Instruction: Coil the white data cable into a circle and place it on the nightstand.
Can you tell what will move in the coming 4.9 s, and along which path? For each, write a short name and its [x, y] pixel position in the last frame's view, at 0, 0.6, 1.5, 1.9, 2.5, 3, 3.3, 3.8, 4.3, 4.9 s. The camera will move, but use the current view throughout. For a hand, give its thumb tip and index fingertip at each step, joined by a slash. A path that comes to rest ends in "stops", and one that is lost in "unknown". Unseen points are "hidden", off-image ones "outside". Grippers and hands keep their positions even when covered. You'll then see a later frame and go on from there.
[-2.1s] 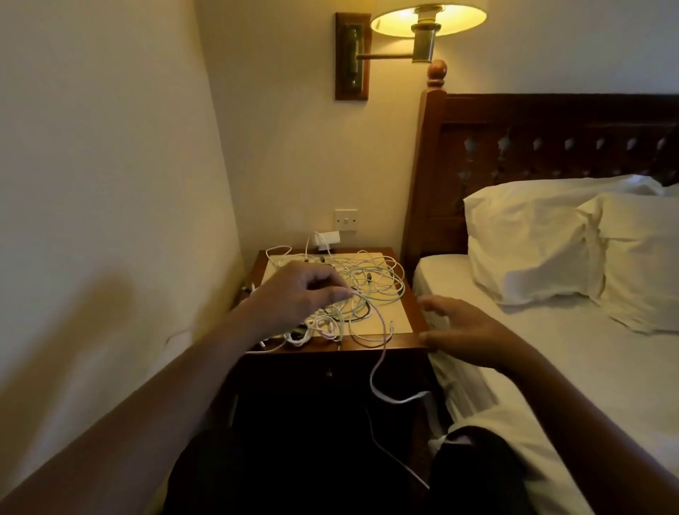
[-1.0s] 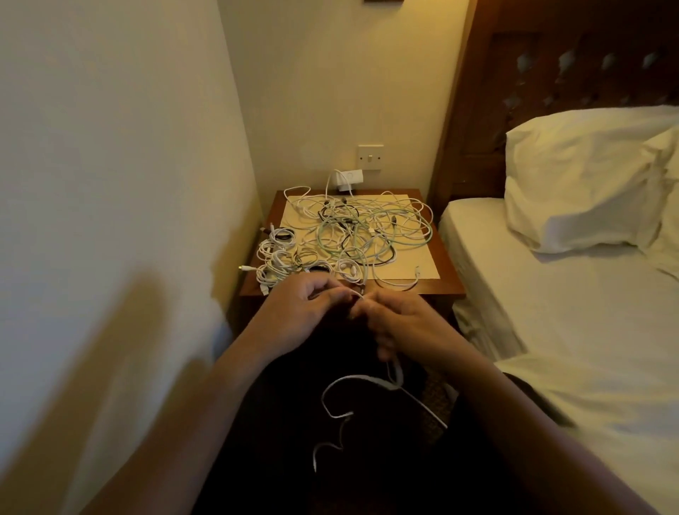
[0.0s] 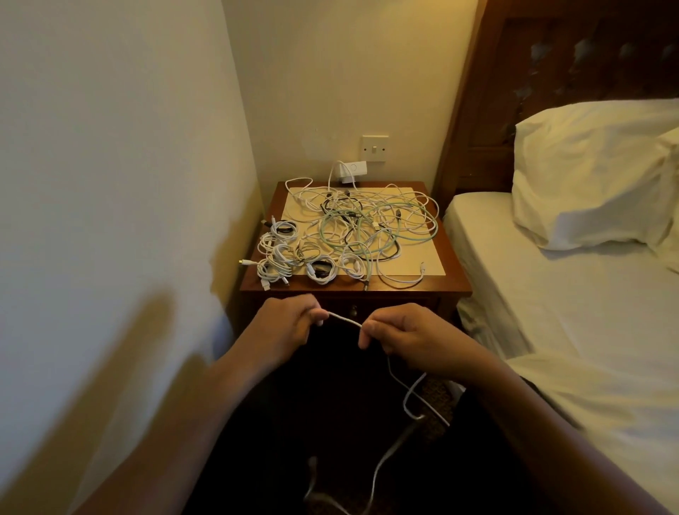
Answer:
white data cable: [348, 321] [349, 311] [348, 298] [354, 295] [305, 249] [314, 299] [361, 307] [350, 305] [336, 280] [315, 312]
left hand: [325, 308]/[325, 323] [319, 269]/[342, 268] [316, 235]/[340, 239] [341, 290]/[347, 322] [274, 224]/[282, 252] [311, 278]/[316, 305] [354, 281]/[363, 306] [352, 295]/[366, 307] [331, 249]/[354, 257] [324, 296]/[313, 321]
right hand: [364, 321]/[360, 345] [363, 345]/[350, 348] [360, 333]/[347, 336] [383, 276]/[378, 288] [418, 318]/[411, 325] [440, 339]/[431, 318] [353, 323]/[345, 306] [333, 334]/[342, 351] [355, 326]/[343, 334] [413, 299]/[407, 310]

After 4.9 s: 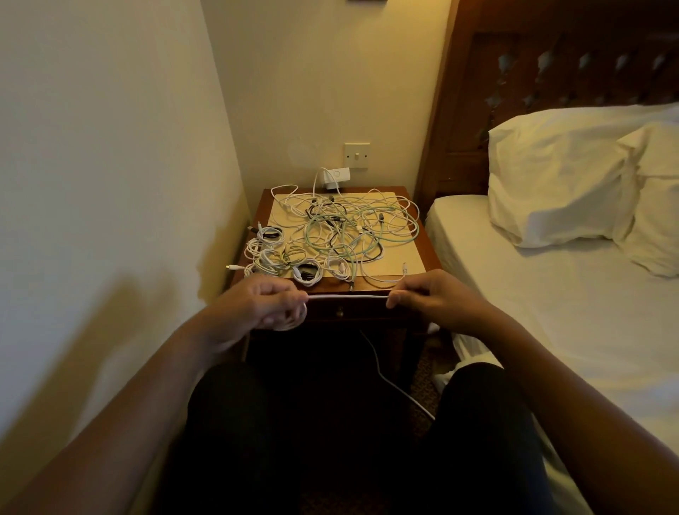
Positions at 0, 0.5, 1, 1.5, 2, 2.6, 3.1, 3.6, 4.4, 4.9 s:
white data cable: [300, 309] [316, 334] [272, 318] [288, 340] [331, 324] [311, 299] [332, 330] [339, 332] [341, 333] [348, 350]
left hand: [308, 293]/[298, 317] [324, 309]/[318, 332] [269, 295]/[269, 312] [290, 313]/[291, 334] [328, 294]/[330, 317] [303, 284]/[324, 283] [330, 320]/[339, 337] [331, 312]/[338, 334] [331, 316]/[346, 321] [341, 336]/[353, 340]
right hand: [392, 295]/[387, 305] [403, 310]/[401, 314] [427, 286]/[414, 290] [448, 244]/[432, 235] [355, 318]/[340, 302] [338, 355]/[327, 357] [350, 310]/[342, 313] [352, 321]/[348, 329] [365, 333]/[346, 331] [339, 358]/[331, 360]

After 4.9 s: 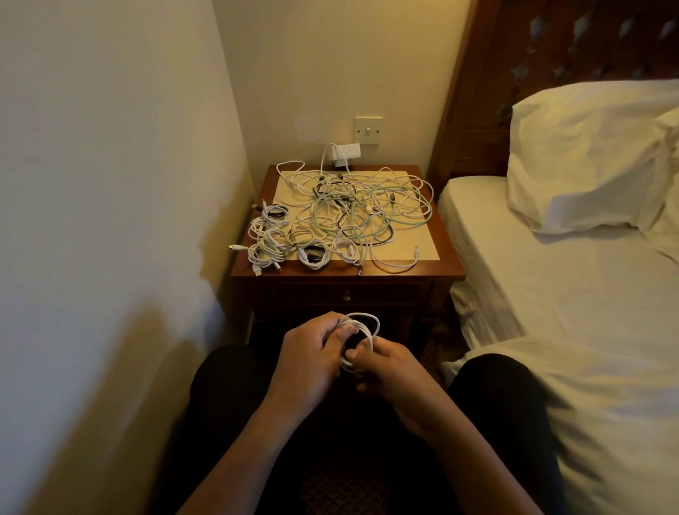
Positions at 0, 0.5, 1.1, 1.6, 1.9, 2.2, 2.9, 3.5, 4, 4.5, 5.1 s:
white data cable: [358, 340] [330, 319] [355, 340] [364, 341] [364, 337] [355, 349] [369, 336] [358, 347] [348, 348] [355, 357] [346, 348]
left hand: [350, 325]/[363, 330] [315, 301]/[330, 306] [344, 328]/[353, 319] [353, 334]/[359, 323] [356, 332]/[360, 322] [348, 338]/[349, 328] [342, 331]/[360, 319] [355, 336]/[358, 323] [340, 337]/[342, 330] [349, 340]/[350, 320] [340, 334]/[341, 308]
right hand: [347, 348]/[339, 349] [372, 345]/[363, 340] [374, 344]/[370, 330] [391, 343]/[387, 329] [391, 337]/[396, 321] [373, 346]/[365, 330] [393, 336]/[380, 320] [383, 340]/[373, 328] [370, 349]/[359, 337] [366, 341]/[349, 334] [360, 342]/[363, 352]

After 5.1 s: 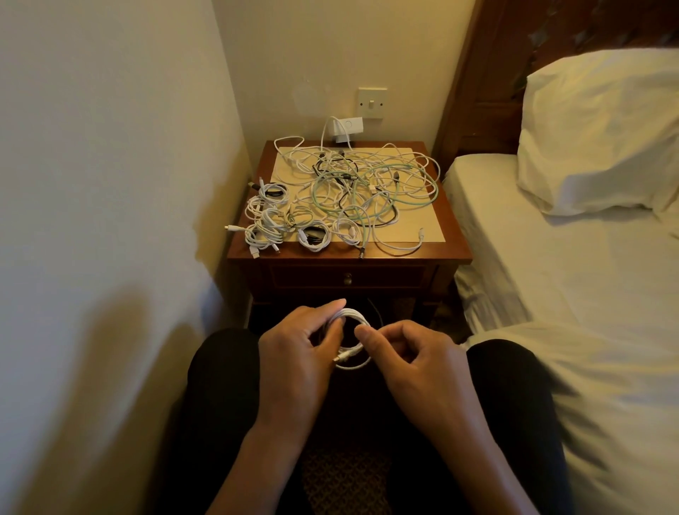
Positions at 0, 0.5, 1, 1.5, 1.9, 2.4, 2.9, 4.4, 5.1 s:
white data cable: [349, 337] [362, 338] [363, 337] [371, 339] [370, 343] [357, 329] [360, 339] [358, 359] [365, 354]
left hand: [342, 321]/[343, 294] [350, 325]/[354, 307] [349, 323]/[349, 304] [359, 327]/[356, 316] [359, 341]/[367, 322] [347, 327]/[345, 313] [346, 331]/[342, 330] [358, 341]/[365, 341] [348, 325]/[369, 320]
right hand: [364, 331]/[366, 340] [384, 337]/[380, 324] [388, 335]/[374, 320] [374, 341]/[377, 316] [384, 332]/[384, 300] [392, 317]/[397, 284] [383, 343]/[376, 327] [380, 344]/[384, 316] [375, 350]/[366, 334]

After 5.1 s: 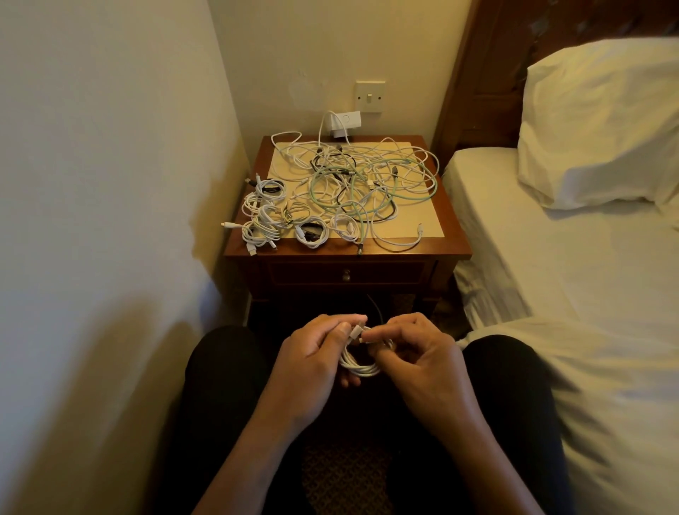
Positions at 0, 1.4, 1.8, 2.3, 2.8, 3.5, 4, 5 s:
white data cable: [362, 351] [364, 339] [361, 341] [352, 312] [296, 205] [272, 189] stops
white data cable: [345, 227] [345, 227] [345, 227] [345, 227] [345, 227] [345, 227] [348, 229] [386, 214]
left hand: [344, 323]/[366, 317] [362, 333]/[364, 315] [355, 339]/[353, 329] [346, 310]/[343, 294] [290, 204]/[289, 199] [277, 176]/[263, 179] [325, 197]/[328, 183] [374, 210]/[384, 209]
right hand: [372, 347]/[363, 332] [379, 336]/[371, 320] [377, 332]/[379, 309] [362, 317]/[366, 291] [373, 261]/[369, 244] [374, 203]/[374, 201] [359, 213]/[359, 208] [393, 189]/[383, 167]

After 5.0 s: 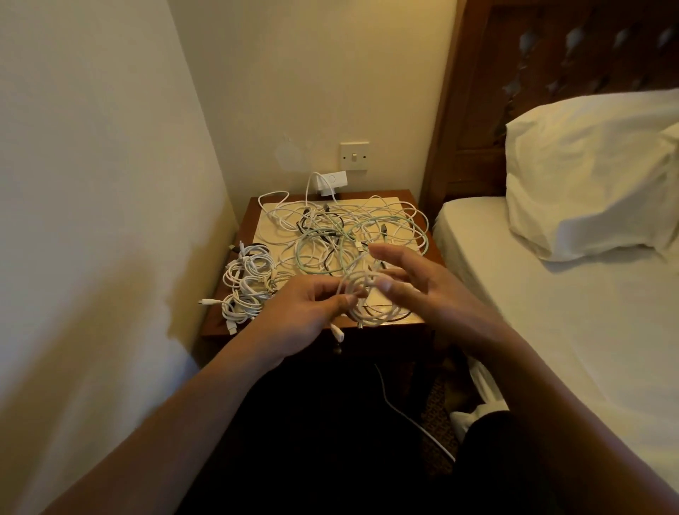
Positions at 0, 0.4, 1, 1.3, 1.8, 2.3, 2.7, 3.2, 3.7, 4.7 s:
white data cable: [371, 297] [360, 333] [381, 367] [391, 355] [380, 353] [370, 347] [358, 349] [348, 366] [357, 369] [310, 373]
left hand: [357, 295]/[369, 292] [333, 324]/[346, 313] [308, 349]/[325, 334] [276, 346]/[293, 340] [349, 389]/[362, 382] [362, 376]/[363, 373] [362, 372]/[338, 373] [353, 383]/[352, 352] [345, 371]/[339, 350] [293, 354]/[310, 335]
right hand: [376, 277]/[365, 248] [385, 322]/[377, 308] [401, 357]/[380, 348] [407, 340]/[396, 337] [395, 333]/[394, 331] [392, 338]/[390, 333] [384, 348]/[379, 342] [375, 364]/[369, 351] [377, 361]/[373, 345] [389, 400]/[373, 398]

